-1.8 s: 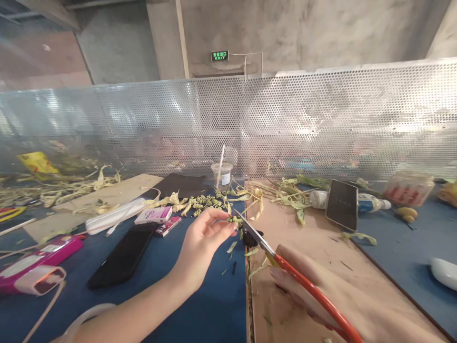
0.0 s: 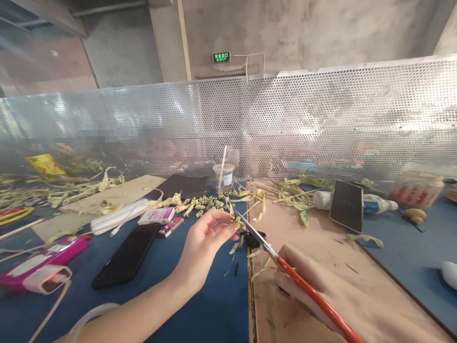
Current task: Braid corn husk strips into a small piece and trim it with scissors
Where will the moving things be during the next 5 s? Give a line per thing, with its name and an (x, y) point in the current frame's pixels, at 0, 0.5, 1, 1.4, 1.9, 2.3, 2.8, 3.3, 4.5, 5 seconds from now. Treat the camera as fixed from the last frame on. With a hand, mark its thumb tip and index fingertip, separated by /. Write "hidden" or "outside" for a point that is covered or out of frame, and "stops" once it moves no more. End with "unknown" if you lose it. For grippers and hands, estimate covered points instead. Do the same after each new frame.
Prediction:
red and yellow handled scissors: (281, 262) (280, 262) (279, 261) (279, 262) (284, 254) (285, 253) (288, 240) (286, 241) (282, 254) (281, 253)
small green braided corn husk piece: (239, 224) (238, 224) (239, 224) (238, 223) (233, 220) (227, 218) (234, 221) (235, 225) (237, 231) (237, 230)
left hand: (236, 225)/(231, 221) (236, 227)/(230, 223) (237, 227)/(231, 223) (237, 226)/(231, 223) (229, 218)/(226, 217) (225, 213)/(222, 212) (237, 223)/(239, 217) (241, 230)/(236, 218) (246, 237)/(239, 223) (244, 236)/(237, 223)
right hand: (276, 274)/(298, 286) (272, 274)/(292, 285) (271, 271)/(289, 284) (276, 272)/(288, 284) (286, 264)/(287, 256) (294, 268)/(286, 249) (292, 250)/(290, 236) (282, 249)/(291, 261) (288, 261)/(287, 248) (288, 260)/(289, 251)

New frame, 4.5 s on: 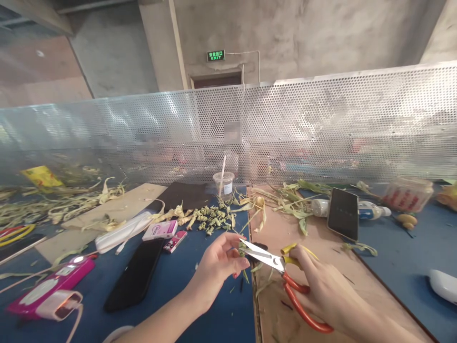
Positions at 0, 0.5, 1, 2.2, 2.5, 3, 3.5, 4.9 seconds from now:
small green braided corn husk piece: (242, 251) (242, 249) (242, 252) (221, 295) stops
left hand: (251, 260)/(244, 243) (250, 258)/(242, 243) (241, 245)/(241, 241) (150, 282)/(141, 268) (147, 284)/(135, 266) (151, 284)/(138, 272) (153, 287)/(139, 268) (149, 290)/(140, 273)
right hand: (291, 276)/(289, 264) (291, 275)/(291, 267) (288, 277)/(289, 268) (283, 281)/(291, 284) (281, 279)/(292, 286) (279, 283)/(288, 284) (280, 284)/(288, 284) (279, 288)/(288, 285)

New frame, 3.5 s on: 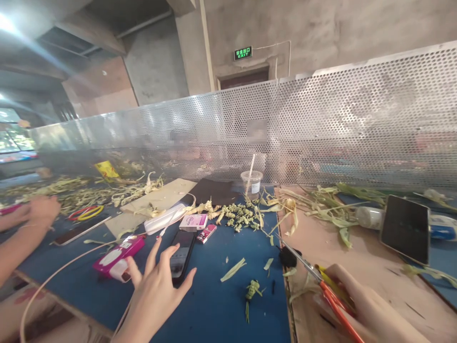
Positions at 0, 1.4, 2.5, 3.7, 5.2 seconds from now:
red and yellow handled scissors: (323, 283) (321, 287) (319, 288) (326, 267) (324, 286)
small green braided corn husk piece: (252, 290) (252, 290) (262, 276) (278, 250) (273, 241)
left hand: (191, 270)/(179, 251) (188, 271)/(180, 255) (261, 284)/(260, 280) (285, 256)/(284, 242) (278, 250)/(278, 237)
right hand: (319, 293)/(328, 296) (318, 297)/(328, 297) (319, 301)/(328, 298) (322, 275)/(331, 284) (322, 291)/(328, 288)

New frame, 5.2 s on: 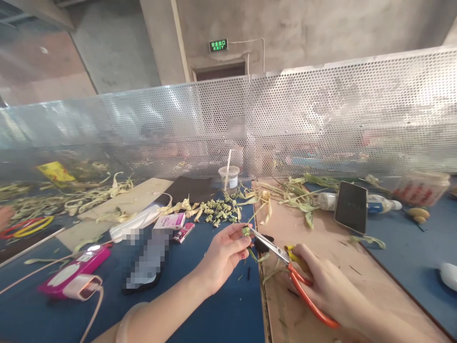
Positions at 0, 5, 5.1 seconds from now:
red and yellow handled scissors: (291, 265) hidden (331, 262)
left hand: (250, 240)/(250, 228) (257, 244)/(254, 238) (257, 243)/(254, 239)

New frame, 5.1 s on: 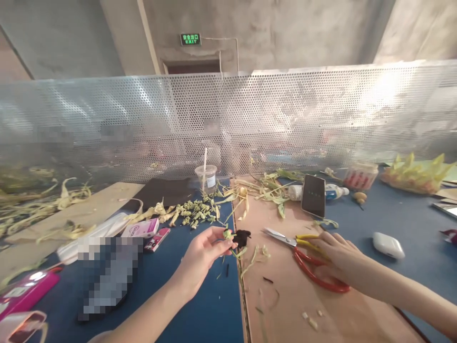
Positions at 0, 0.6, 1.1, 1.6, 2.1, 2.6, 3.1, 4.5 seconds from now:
red and yellow handled scissors: (300, 247) (278, 225) (265, 246) (261, 252) (260, 254) (262, 255) (263, 256) (270, 232)
small green braided corn husk piece: (228, 236) (224, 230) (225, 232) (226, 234) (226, 235) (226, 237) (226, 238) (231, 263)
left hand: (233, 241)/(231, 237) (225, 234)/(223, 224) (224, 235)/(223, 225) (225, 239)/(222, 229) (226, 240)/(222, 231) (227, 242)/(222, 233) (226, 243)/(221, 233) (130, 290)/(108, 269)
right hand: (313, 262)/(306, 247) (274, 239)/(281, 230) (267, 257)/(268, 247) (259, 264)/(262, 253) (260, 265)/(264, 256) (266, 266)/(264, 254) (265, 267)/(266, 258) (272, 241)/(276, 230)

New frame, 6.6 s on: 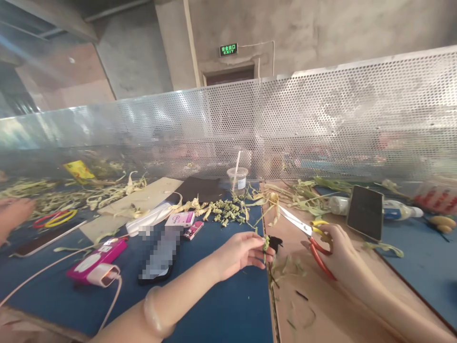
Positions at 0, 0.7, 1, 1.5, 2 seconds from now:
red and yellow handled scissors: (312, 234) (305, 244) (303, 249) stops
small green braided corn husk piece: (266, 245) (260, 232) stops
left hand: (266, 242)/(265, 246) (262, 234)/(259, 234) (262, 237)/(258, 235) (263, 236)/(261, 236) (264, 238)/(260, 237)
right hand: (308, 242)/(316, 232) (301, 252)/(308, 239) (302, 258)/(305, 245) (303, 263)/(304, 249) (301, 261)/(303, 249)

